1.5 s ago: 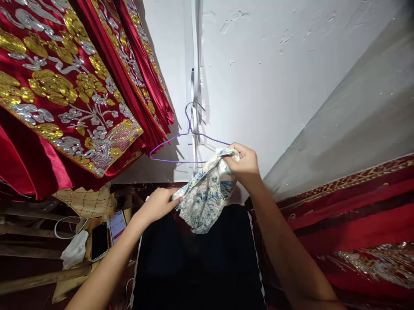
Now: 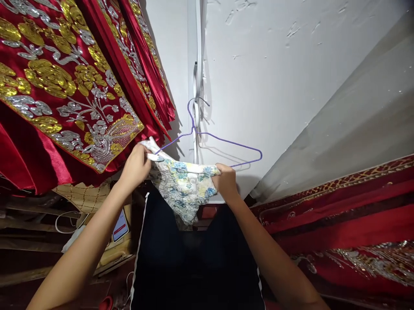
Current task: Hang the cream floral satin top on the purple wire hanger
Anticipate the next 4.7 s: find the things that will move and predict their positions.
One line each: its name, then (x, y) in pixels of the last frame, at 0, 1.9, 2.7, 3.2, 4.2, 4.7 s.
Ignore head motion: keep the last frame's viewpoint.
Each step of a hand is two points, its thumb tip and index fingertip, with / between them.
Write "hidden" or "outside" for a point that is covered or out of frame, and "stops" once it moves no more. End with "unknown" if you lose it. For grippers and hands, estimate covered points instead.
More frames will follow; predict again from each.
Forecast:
cream floral satin top: (184, 188) (200, 181) (191, 250) (200, 191) (201, 180) (202, 175)
purple wire hanger: (199, 145) (191, 131) (186, 200) (220, 141) (204, 138) (205, 132)
left hand: (149, 159)/(151, 157) (157, 151)/(158, 153) (199, 203)/(214, 209) (155, 161)/(164, 164) (201, 203)/(208, 200) (201, 200)/(209, 194)
right hand: (215, 177)/(223, 178) (258, 151)/(234, 151) (202, 168)/(197, 159) unknown

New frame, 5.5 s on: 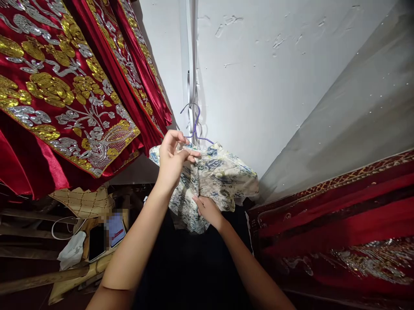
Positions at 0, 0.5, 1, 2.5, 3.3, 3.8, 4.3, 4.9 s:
cream floral satin top: (208, 183) (201, 192) (201, 193) (209, 194) (193, 226) (203, 204) (188, 201) (188, 199)
purple wire hanger: (197, 135) (197, 135) (197, 135) (209, 151) (189, 146) stops
left hand: (193, 154)/(185, 145) (195, 162)/(183, 157) (198, 162)/(198, 169) (172, 153)/(176, 152) (196, 210)/(198, 208) (188, 209)/(185, 215) (160, 204)/(165, 203) (147, 186)/(148, 189)
right hand: (193, 199)/(200, 212) (202, 162)/(199, 161) (199, 164)/(199, 165) (272, 200)/(268, 211) (198, 190)/(183, 208) (217, 174)/(217, 171) (211, 170)/(207, 168) (218, 177)/(226, 182)

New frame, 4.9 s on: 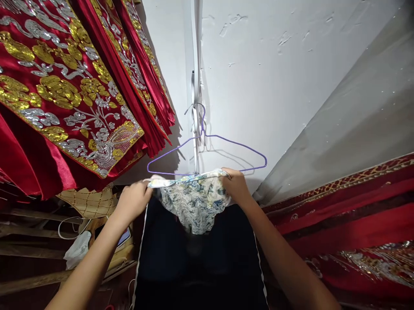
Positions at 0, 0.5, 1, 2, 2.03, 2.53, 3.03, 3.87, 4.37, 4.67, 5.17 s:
cream floral satin top: (193, 200) (195, 197) (193, 195) (187, 197) (186, 197) (190, 196) (193, 201) (210, 195) (205, 188) (205, 184) (219, 178)
purple wire hanger: (204, 150) (209, 152) (211, 152) (204, 155) (204, 155) (206, 157) (206, 156) (201, 147) (193, 139) (192, 135) (210, 127)
left hand: (151, 186)/(152, 189) (158, 173)/(154, 175) (154, 171)/(151, 175) (148, 158)/(147, 166) (149, 157)/(148, 165) (153, 157)/(153, 163) (174, 150)/(177, 150) (168, 148)/(169, 149) (164, 144)/(165, 149) (159, 141)/(159, 147) (175, 140)/(175, 139)
right hand: (222, 177)/(230, 182) (222, 177)/(232, 186) (220, 178)/(222, 186) (213, 186)/(218, 192) (212, 186)/(217, 193) (214, 189)/(213, 191) (215, 187)/(208, 186) (258, 179)/(261, 187) unknown

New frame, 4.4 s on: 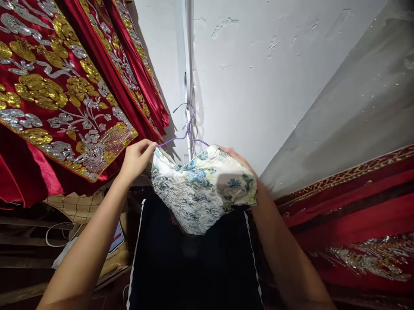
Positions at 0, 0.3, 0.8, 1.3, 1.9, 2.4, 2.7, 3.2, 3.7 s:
cream floral satin top: (199, 189) (199, 186) (213, 179) (203, 210) (175, 212) (192, 181) (192, 176) (199, 185) (191, 177)
purple wire hanger: (188, 139) (187, 136) (203, 128) (176, 159) (131, 175) (176, 133) (174, 128) (189, 146) (187, 136)
left hand: (158, 146)/(158, 150) (152, 142)/(153, 149) (168, 142)/(169, 141) (176, 155)/(186, 158) (135, 178)/(133, 178) (171, 168)/(176, 165) (166, 178)/(168, 170) (193, 198)/(193, 202) (195, 204)/(199, 200)

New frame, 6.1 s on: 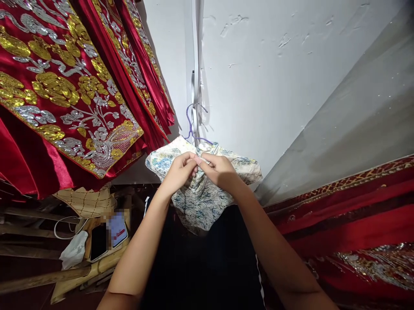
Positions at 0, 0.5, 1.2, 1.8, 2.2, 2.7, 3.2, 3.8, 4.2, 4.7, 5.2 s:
cream floral satin top: (202, 189) (203, 181) (209, 200) (191, 211) (195, 217) (208, 212) (194, 192) (191, 198) (201, 200) (190, 191) (194, 193)
purple wire hanger: (193, 135) (193, 135) (195, 143) (197, 151) (197, 151) (197, 151) (197, 151) (197, 151) (197, 151) (198, 149) (194, 148)
left hand: (200, 159)/(199, 165) (199, 171)/(196, 178) unknown
right hand: (198, 160)/(205, 170) (222, 142)/(220, 155) (254, 196)/(251, 208) (205, 199)/(201, 198) (187, 216)/(184, 203) (213, 211)/(219, 212) (221, 155)/(213, 147) (225, 176)/(222, 175) (230, 180)/(234, 182) (224, 178)/(232, 184) (231, 179)/(230, 164)

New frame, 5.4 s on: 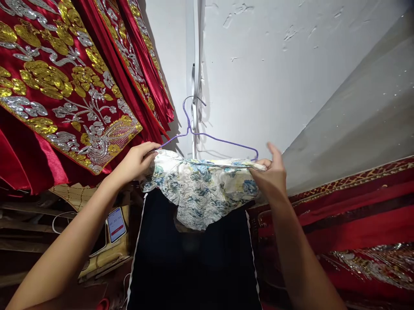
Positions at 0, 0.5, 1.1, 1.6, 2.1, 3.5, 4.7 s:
cream floral satin top: (201, 188) (208, 192) (201, 178) (185, 227) (169, 263) (191, 179) (194, 172)
purple wire hanger: (195, 143) (189, 137) (184, 127) (145, 158) (168, 207) (197, 140) (197, 137)
left hand: (157, 154)/(163, 150) (157, 144)/(159, 140) (157, 141)/(162, 141) (162, 155)/(169, 155) (195, 204)/(211, 189) (194, 201)/(197, 194) (202, 208)/(205, 204)
right hand: (248, 168)/(264, 146) (249, 178)/(251, 191) (261, 145)/(246, 146) (222, 234)/(198, 199) unknown

